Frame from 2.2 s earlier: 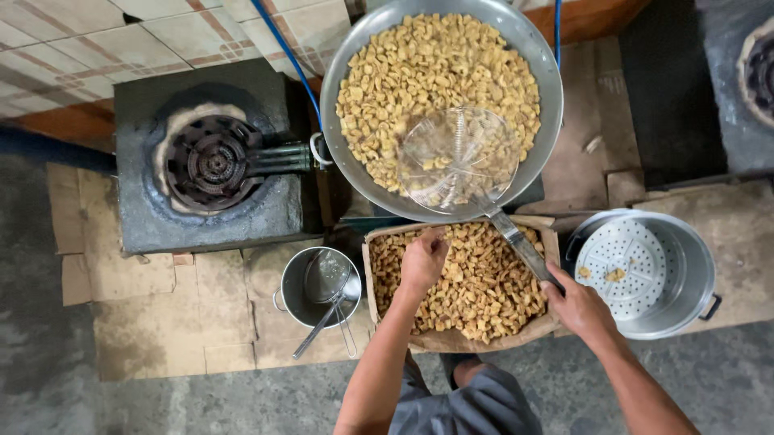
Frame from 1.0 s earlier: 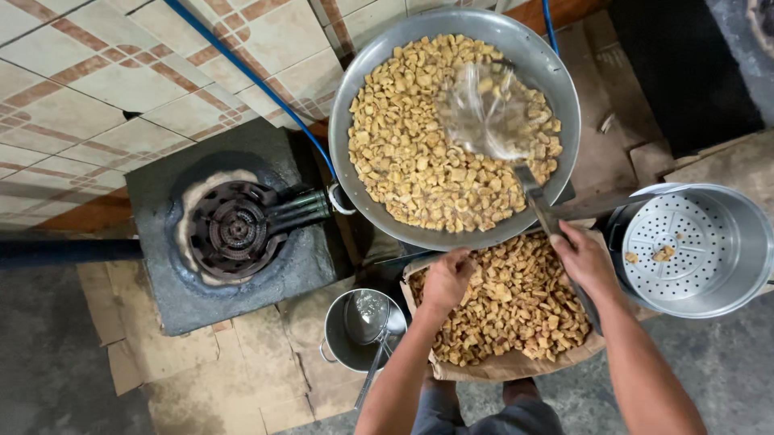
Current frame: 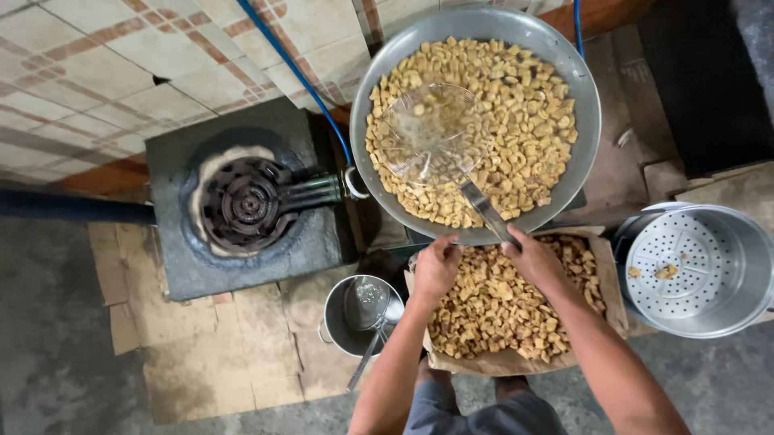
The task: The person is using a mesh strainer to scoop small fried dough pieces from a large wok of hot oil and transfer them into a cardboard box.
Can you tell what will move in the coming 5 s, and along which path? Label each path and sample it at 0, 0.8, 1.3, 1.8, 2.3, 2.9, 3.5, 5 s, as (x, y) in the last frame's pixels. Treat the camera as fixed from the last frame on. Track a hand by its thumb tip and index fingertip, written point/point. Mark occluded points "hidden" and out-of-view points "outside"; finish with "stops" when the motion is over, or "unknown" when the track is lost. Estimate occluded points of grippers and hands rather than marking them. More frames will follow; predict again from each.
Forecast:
long-handled wire mesh strainer: (440, 146) (475, 191) (490, 195) (521, 185) (522, 134) (475, 107) (451, 128) (480, 187)
left hand: (459, 248)/(455, 237) (496, 272)/(489, 262) (515, 276)/(508, 264) (521, 274)/(512, 261) (502, 255)/(495, 242) (464, 244)/(461, 229) (450, 246)/(446, 232) (488, 266)/(481, 250)
right hand: (505, 244)/(510, 222) (561, 284)/(562, 256) (586, 298)/(586, 275) (594, 300)/(597, 281) (572, 245)/(582, 228) (508, 209)/(516, 196) (512, 238)/(518, 222) (594, 284)/(591, 258)

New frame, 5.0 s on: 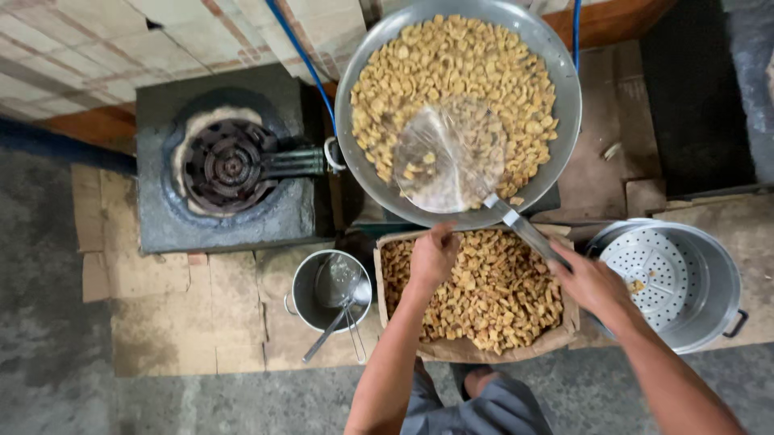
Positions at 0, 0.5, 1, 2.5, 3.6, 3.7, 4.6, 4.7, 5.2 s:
long-handled wire mesh strainer: (460, 167) (495, 159) (521, 135) (435, 96) (439, 146) (449, 157) (498, 166) (499, 168) (514, 128)
left hand: (456, 239)/(452, 224) (468, 235)/(463, 220) (482, 220)/(481, 205) (406, 210)/(407, 200) (452, 240)/(449, 231) (451, 239)/(451, 230) (477, 244)/(468, 234) (476, 242)/(468, 233) (461, 228)/(458, 216)
right hand: (556, 268)/(557, 244) (572, 281)/(580, 261) (545, 252)/(557, 238) (469, 206)/(483, 190) (521, 243)/(523, 221) (532, 254)/(535, 234) (564, 278)/(571, 254) (565, 283)/(571, 262) (550, 244)/(561, 231)

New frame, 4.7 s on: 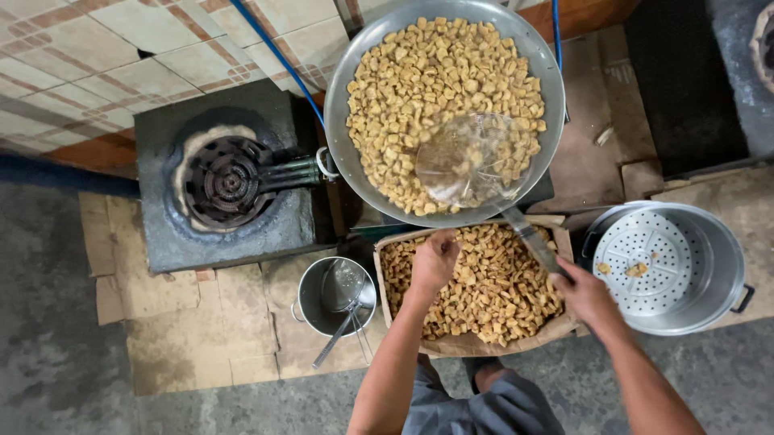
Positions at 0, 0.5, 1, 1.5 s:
long-handled wire mesh strainer: (479, 170) (491, 131) (463, 86) (420, 93)
left hand: (459, 244)/(452, 235) (444, 232)/(440, 220) (412, 207)/(410, 197) (397, 219)/(394, 210)
right hand: (551, 278)/(556, 257) (534, 241)/(545, 227) (495, 195)/(507, 184) (457, 192)/(467, 183)

